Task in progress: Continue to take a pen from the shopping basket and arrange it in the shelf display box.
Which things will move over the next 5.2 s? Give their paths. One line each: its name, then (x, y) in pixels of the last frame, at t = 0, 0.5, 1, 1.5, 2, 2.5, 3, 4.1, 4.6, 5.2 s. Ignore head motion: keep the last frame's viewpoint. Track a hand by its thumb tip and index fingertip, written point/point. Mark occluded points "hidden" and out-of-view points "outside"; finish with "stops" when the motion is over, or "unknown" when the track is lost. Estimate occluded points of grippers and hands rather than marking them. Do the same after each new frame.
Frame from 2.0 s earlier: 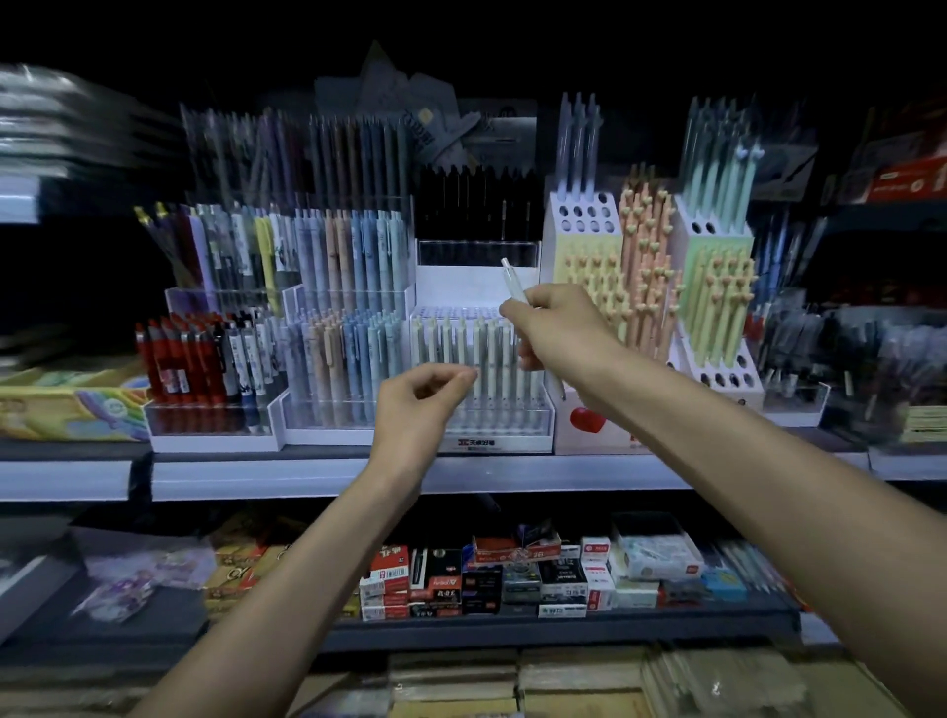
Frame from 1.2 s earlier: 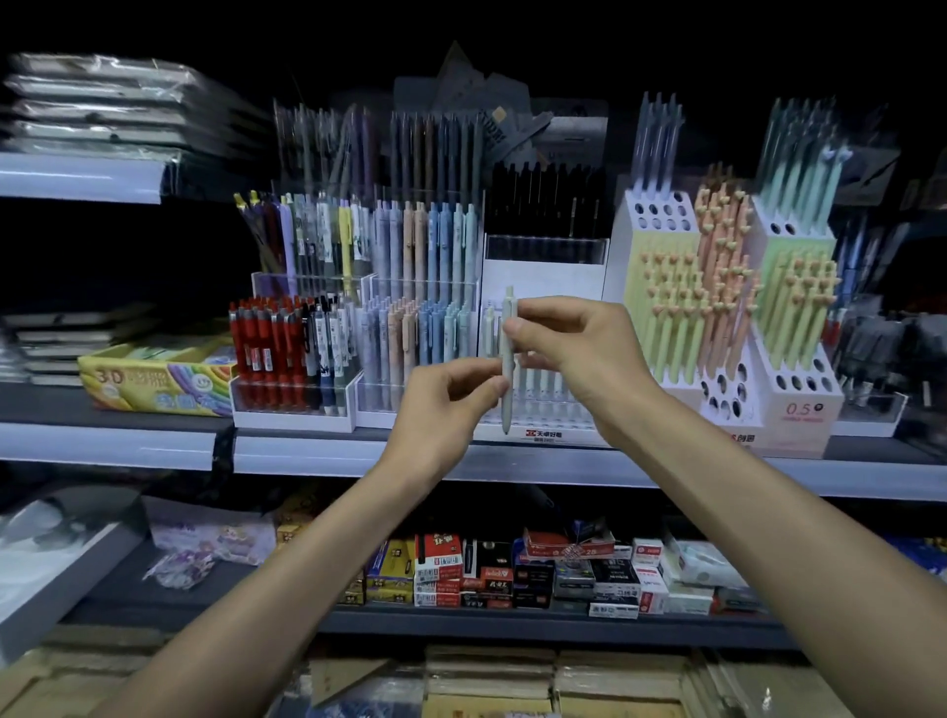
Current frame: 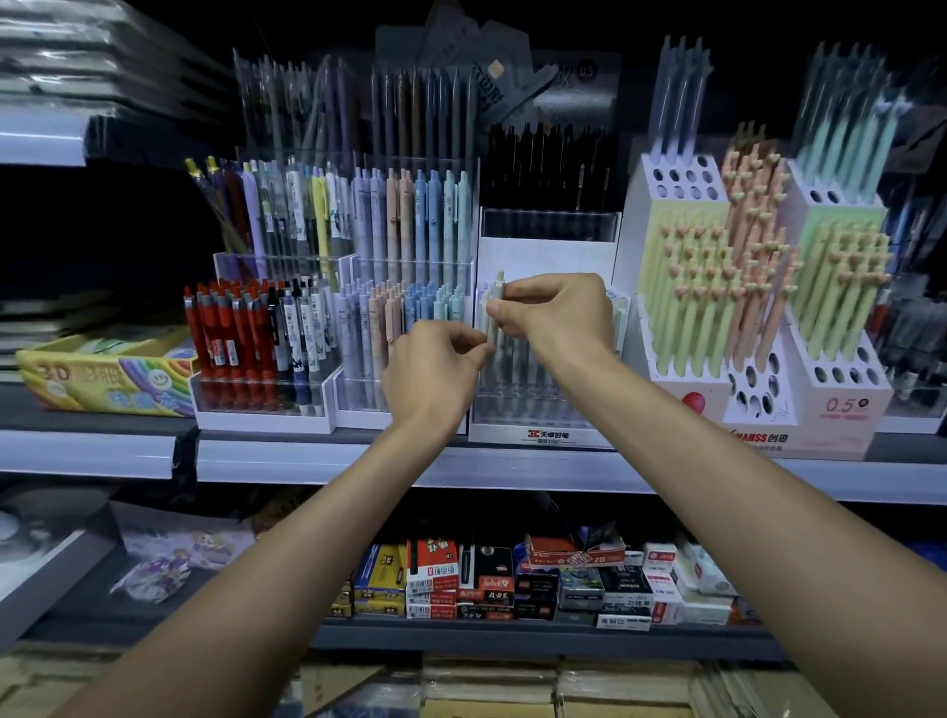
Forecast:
white retractable pen: (494, 329) (486, 349) stops
left hand: (487, 338)/(485, 341) (480, 361)/(484, 369) (473, 366)/(476, 370) (477, 370)/(471, 388) (467, 445)/(437, 374) outside/(401, 605) outside unknown
right hand: (488, 308)/(502, 297) (480, 327)/(494, 319) (480, 329)/(490, 325) (487, 336)/(496, 327) (508, 477)/(537, 381) outside/(544, 612) outside unknown

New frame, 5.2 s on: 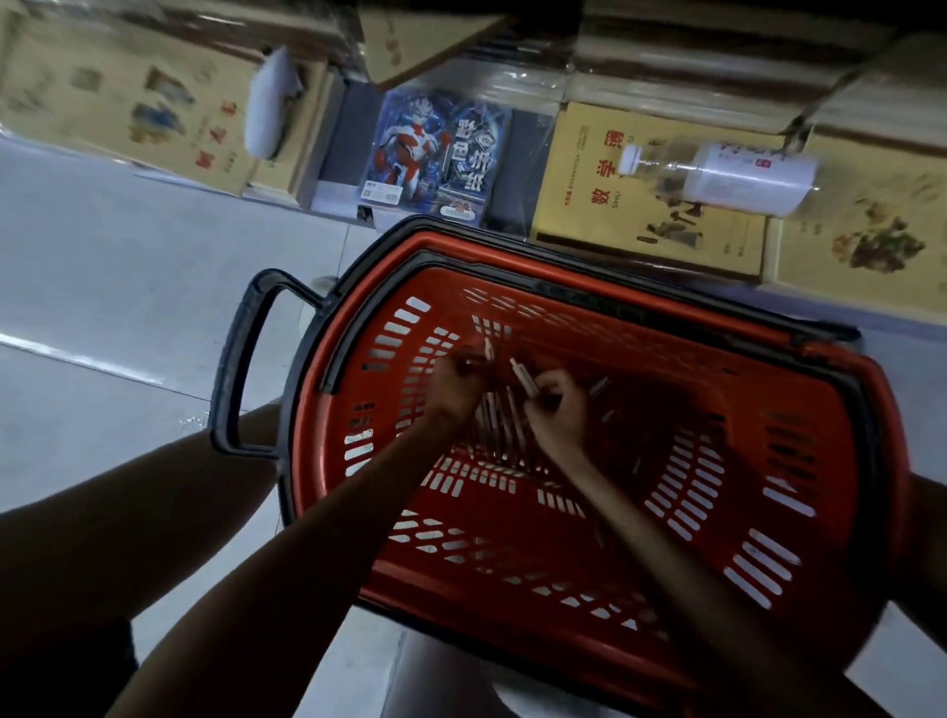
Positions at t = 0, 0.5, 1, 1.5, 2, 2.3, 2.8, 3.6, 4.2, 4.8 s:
white retractable pen: (488, 363) (476, 400) (461, 578) hidden hidden hidden hidden hidden hidden hidden
white retractable pen: (527, 382) (579, 376) (642, 464) hidden hidden hidden hidden hidden hidden hidden
left hand: (495, 367)/(499, 363) (471, 379)/(499, 374) (473, 426)/(505, 470) unknown
right hand: (530, 406)/(532, 396) (600, 389)/(571, 361) (656, 448)/(581, 416) unknown

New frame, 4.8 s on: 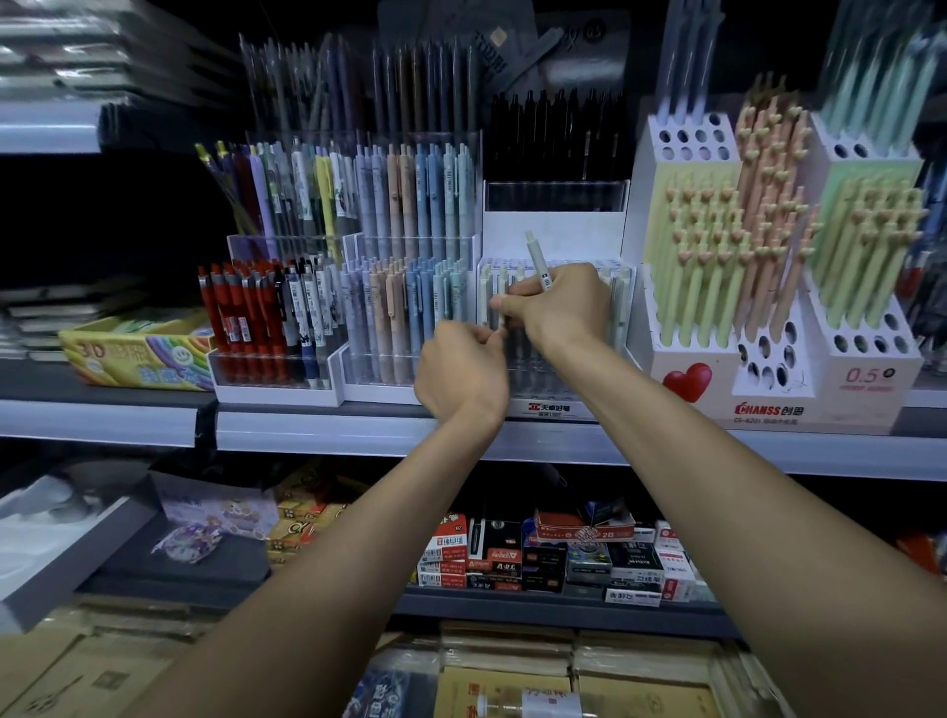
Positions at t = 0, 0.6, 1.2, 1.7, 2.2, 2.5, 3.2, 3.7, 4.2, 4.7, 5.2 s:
white retractable pen: (540, 264) (553, 372) (602, 417) (576, 380) (539, 283) (534, 296) (520, 320) stops
left hand: (497, 326)/(498, 348) (500, 360)/(501, 380) (572, 446)/(564, 421) (569, 400)/(570, 399) (531, 312)/(534, 321) (525, 314)/(527, 327) (511, 339)/(513, 354) (512, 346)/(507, 368) (506, 350)/(502, 362) (480, 436)/(445, 351) (434, 604)/(398, 456)
right hand: (491, 299)/(513, 301) (502, 376)/(511, 372) (585, 354)/(589, 351) (570, 333)/(587, 319) (531, 266)/(546, 253) (527, 279)/(539, 269) (513, 296)/(524, 290) (513, 301)/(522, 298) (523, 313)/(540, 308) (510, 429)/(573, 348) (481, 615)/(556, 441)

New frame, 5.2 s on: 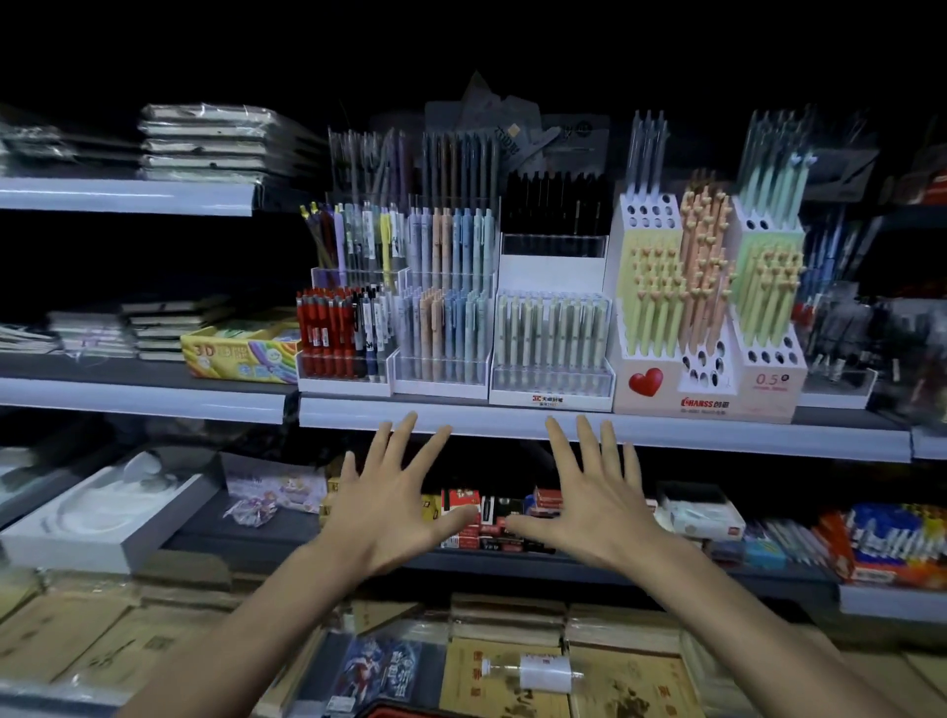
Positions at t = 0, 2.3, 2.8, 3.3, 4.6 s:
white retractable pen: hidden hidden hidden outside (426, 636)
white retractable pen: hidden hidden hidden outside (495, 644)

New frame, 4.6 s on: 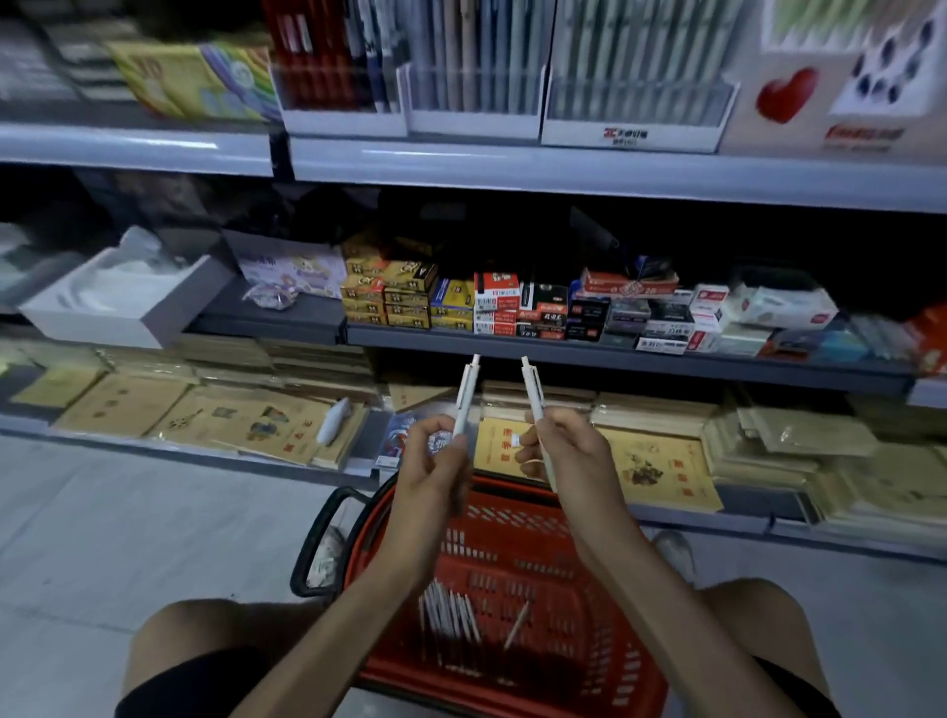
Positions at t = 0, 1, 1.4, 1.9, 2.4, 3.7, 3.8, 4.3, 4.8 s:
white retractable pen: (463, 407) outside outside outside outside outside outside outside outside
white retractable pen: (537, 417) (753, 31) outside outside outside outside outside outside (691, 87)
left hand: (457, 438)/(460, 437) (602, 152)/(589, 149) (663, 46)/(648, 51) outside/(640, 6) (631, 17)/(629, 41) (614, 39)/(614, 61) (615, 43)/(612, 64) (610, 53)/(608, 71) (640, 85)/(654, 99)
right hand: (545, 421)/(525, 425) (629, 50)/(644, 46) outside outside outside outside outside outside (639, 55)/(664, 74)

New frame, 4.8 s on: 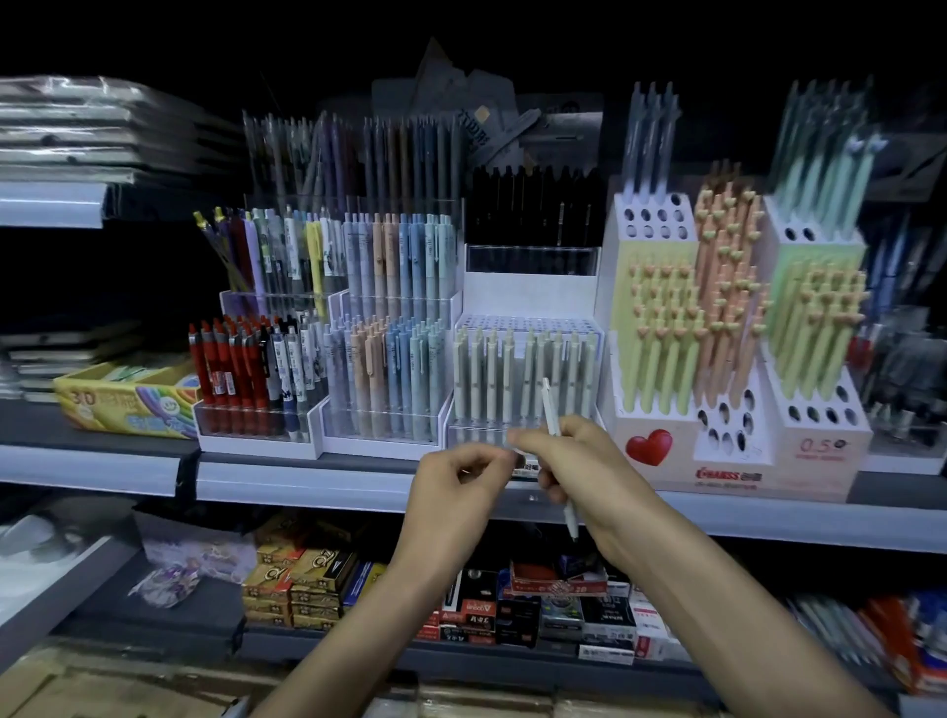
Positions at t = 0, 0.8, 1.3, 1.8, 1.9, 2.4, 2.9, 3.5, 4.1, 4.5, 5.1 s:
white retractable pen: (558, 452) (550, 484) (541, 364) (529, 364) (526, 369) (522, 385) stops
left hand: (510, 454)/(525, 466) (546, 517)/(546, 517) (539, 384)/(540, 411) (523, 385)/(526, 401) (521, 390)/(522, 408) (513, 402)/(518, 416) (513, 402)/(520, 414) (510, 408)/(517, 415) (513, 410)/(513, 417) (477, 434)/(482, 437) outside/(323, 567)
right hand: (507, 428)/(536, 434) (561, 458)/(560, 435) (537, 355)/(553, 335) (522, 359)/(538, 343) (519, 364)/(534, 350) (518, 373)/(528, 365) (522, 371)/(529, 369) (524, 373)/(528, 378) (520, 381)/(528, 380) (515, 446)/(538, 419) outside/(539, 565)

